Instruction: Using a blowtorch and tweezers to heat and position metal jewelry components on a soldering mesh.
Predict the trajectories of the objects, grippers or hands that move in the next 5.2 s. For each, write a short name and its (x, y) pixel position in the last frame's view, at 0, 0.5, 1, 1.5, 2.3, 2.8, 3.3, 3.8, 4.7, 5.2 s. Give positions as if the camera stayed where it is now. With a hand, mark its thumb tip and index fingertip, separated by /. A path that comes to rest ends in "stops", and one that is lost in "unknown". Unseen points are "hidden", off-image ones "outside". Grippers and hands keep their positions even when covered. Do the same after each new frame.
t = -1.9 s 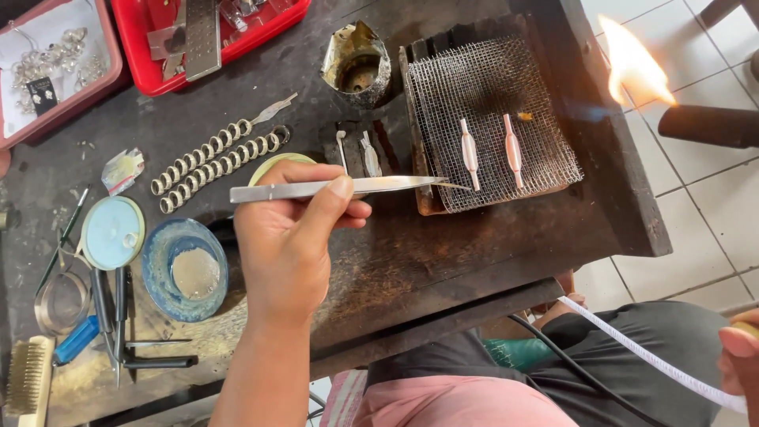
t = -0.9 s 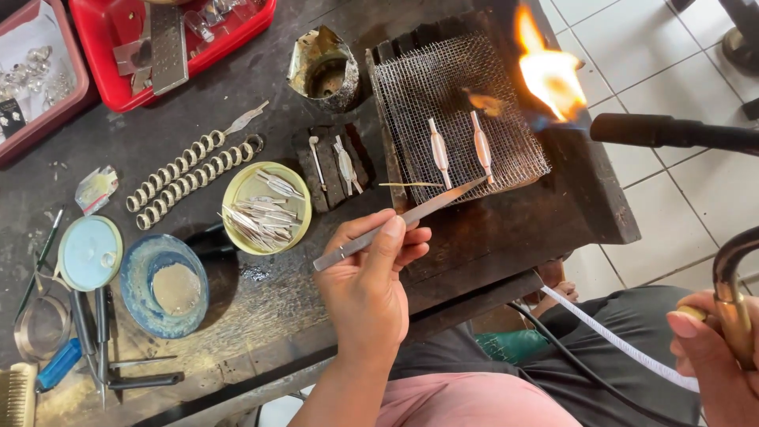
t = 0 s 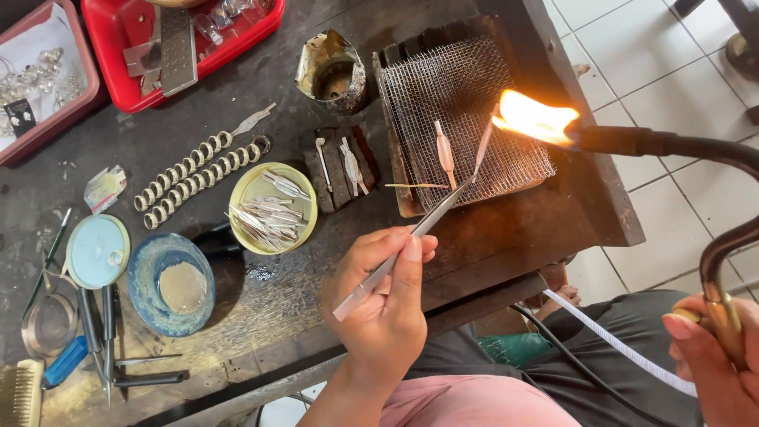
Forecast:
steel tweezers: (407, 246) (442, 267) (418, 262) (381, 225) (375, 220) (268, 250) (270, 269) (354, 216) (362, 211) (385, 241)
gooseneck blowtorch: (729, 160) (723, 183) (733, 180) (743, 179) (743, 186) (723, 166) (705, 148) (690, 133) (692, 143) (705, 176)
leaf-shaped silver piece: (484, 145) (495, 151) (487, 163) (495, 167) (491, 160) (353, 150) (348, 161) stops
left hand: (411, 249)/(408, 240) (450, 273)/(449, 268) (433, 262)/(428, 256) (376, 224)/(376, 222) (362, 224)/(363, 221) (263, 250)/(264, 251) (276, 262)/(268, 258) (348, 220)/(351, 210) (358, 212)/(358, 205) (392, 241)/(389, 235)

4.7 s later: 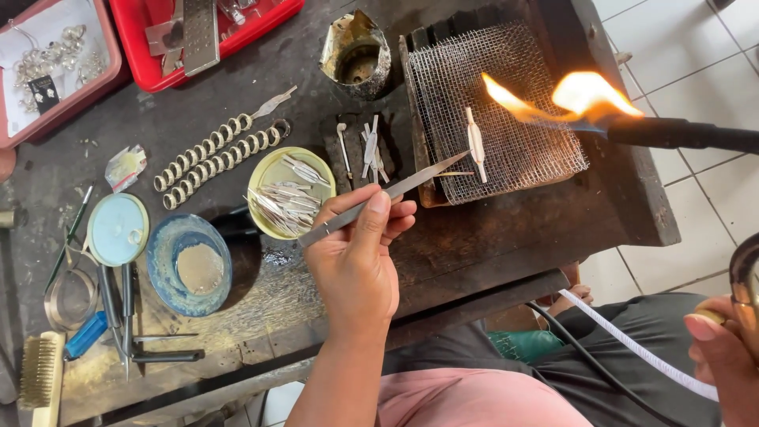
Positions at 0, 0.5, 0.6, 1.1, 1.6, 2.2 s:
steel tweezers: (384, 198) (411, 229) (419, 243) (386, 192) (383, 194) (283, 190)
gooseneck blowtorch: (733, 140) (746, 175) (750, 185) (757, 148) (758, 163) (676, 122)
leaf-shaped silver piece: (476, 144) (489, 133) (495, 132) (488, 141) (481, 147) (367, 149)
left hand: (380, 199)/(381, 193) (418, 230)/(416, 223) (433, 236)/(429, 229) (376, 198)/(374, 192) (361, 201)/(361, 192) (287, 183)/(288, 184)
right hand: (694, 317)/(698, 338) (680, 326)/(682, 323) (672, 328)/(671, 328) (684, 320)/(686, 312) (682, 326)/(684, 317) (703, 318)/(695, 304)

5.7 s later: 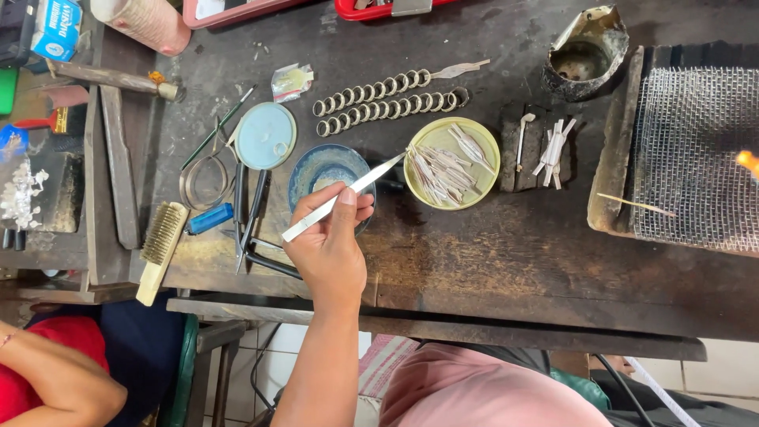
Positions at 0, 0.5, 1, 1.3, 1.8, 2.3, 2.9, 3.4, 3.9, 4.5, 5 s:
steel tweezers: (344, 197) (341, 193) (341, 194) (515, 140) (685, 99) (571, 178) (571, 176) (603, 158) (697, 280) (640, 302) (657, 223)
leaf-shaped silver piece: hidden hidden hidden (670, 187) (751, 188) (751, 188) (718, 190) (747, 161) (745, 178) (699, 187) (699, 187)
left hand: (346, 194)/(344, 187) (344, 189)/(343, 184) (352, 181)/(350, 179) (530, 132)/(526, 135) (709, 102)/(700, 110) (566, 177)/(561, 169) (568, 176)/(562, 170) (598, 165)/(593, 156) (692, 299)/(706, 301) (642, 297)/(668, 292) (645, 244)/(677, 234)

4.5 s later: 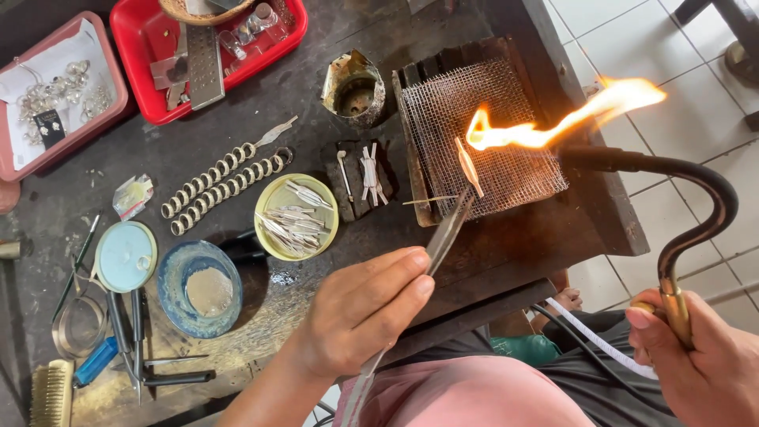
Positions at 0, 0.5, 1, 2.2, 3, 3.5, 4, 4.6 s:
steel tweezers: (413, 299) (425, 219) (436, 221) (426, 227) (383, 285) stops
gooseneck blowtorch: (721, 192) (725, 189) (740, 193) (700, 166) (632, 199) (583, 109) (633, 106) (659, 108)
left hand: (416, 293)/(426, 283) (424, 240)/(442, 222) (434, 236)/(447, 223) (421, 248)/(437, 231) (388, 300)/(380, 290) (388, 305)/(377, 296) (392, 299)/(383, 289) (392, 296)/(384, 287)
right hand: (639, 307)/(637, 324) (643, 311)/(642, 332) (649, 311)/(646, 320) (646, 296)/(647, 309) (612, 321)/(622, 318) (583, 258)/(607, 266) (592, 258)/(640, 276) (627, 259)/(652, 287)

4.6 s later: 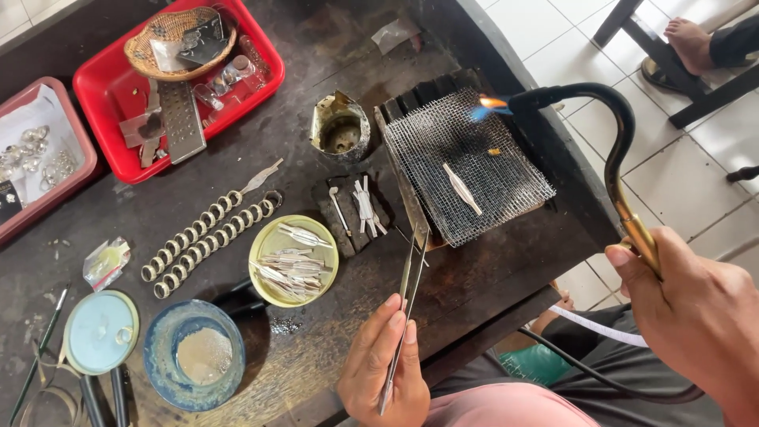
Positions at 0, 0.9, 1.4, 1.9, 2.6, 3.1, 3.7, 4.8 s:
steel tweezers: (403, 320) (405, 317) (413, 320) (437, 313) (510, 314) (508, 316) (526, 302) (545, 286)
gooseneck blowtorch: (621, 116) (688, 207) (695, 244) (714, 240) (703, 238) (656, 253) (671, 250) (683, 242)
left hand: (412, 326)/(404, 317) (411, 327)/(405, 316) (419, 332)/(414, 322) (443, 328)/(439, 319) (509, 331)/(521, 317) (512, 332)/(518, 322) (525, 324)/(536, 306) (544, 308)/(556, 289)
right hand: (623, 254)/(650, 278) (672, 332)/(674, 336) (683, 368)/(685, 371) (692, 371)/(694, 372) (692, 367)/(702, 371) (672, 376)/(688, 363) (688, 374)/(702, 373) (687, 366)/(703, 364)

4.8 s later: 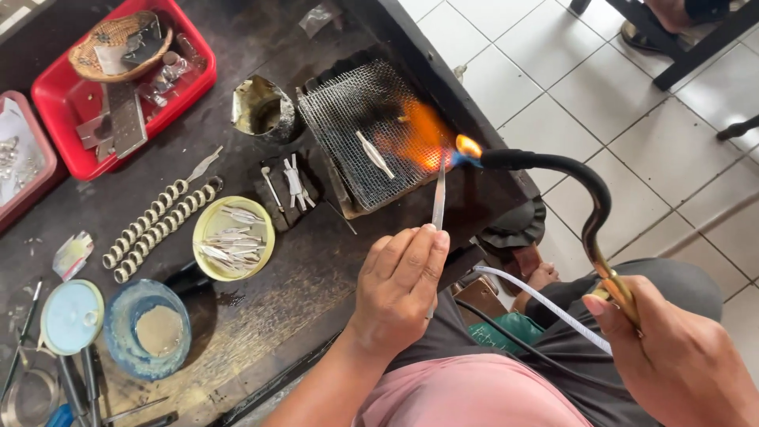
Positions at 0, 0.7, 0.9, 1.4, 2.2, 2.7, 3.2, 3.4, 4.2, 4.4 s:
steel tweezers: (435, 235) (422, 242) (412, 251) (399, 261) (360, 280) (293, 201) (312, 168) (313, 169) (331, 151) (329, 153)
gooseneck blowtorch: (596, 190) (595, 186) (592, 188) (588, 176) (531, 191) (452, 88) (479, 96) (482, 90) (542, 74) (542, 76)
left hand: (434, 254)/(445, 237) (420, 264)/(430, 245) (412, 276)/(420, 255) (398, 285)/(404, 268) (359, 299)/(366, 284) (294, 215)/(296, 194) (315, 186)/(320, 165) (314, 189)/(320, 167) (331, 167)/(338, 146) (327, 169)/(336, 147)
right hand: (601, 307)/(620, 305) (591, 300)/(608, 299) (589, 300)/(605, 300) (583, 297)/(593, 295) (547, 295)/(560, 289) (489, 221)/(515, 216) (495, 213)/(512, 209) (498, 211)/(518, 212) (537, 211)/(559, 212) (540, 215)/(562, 216)

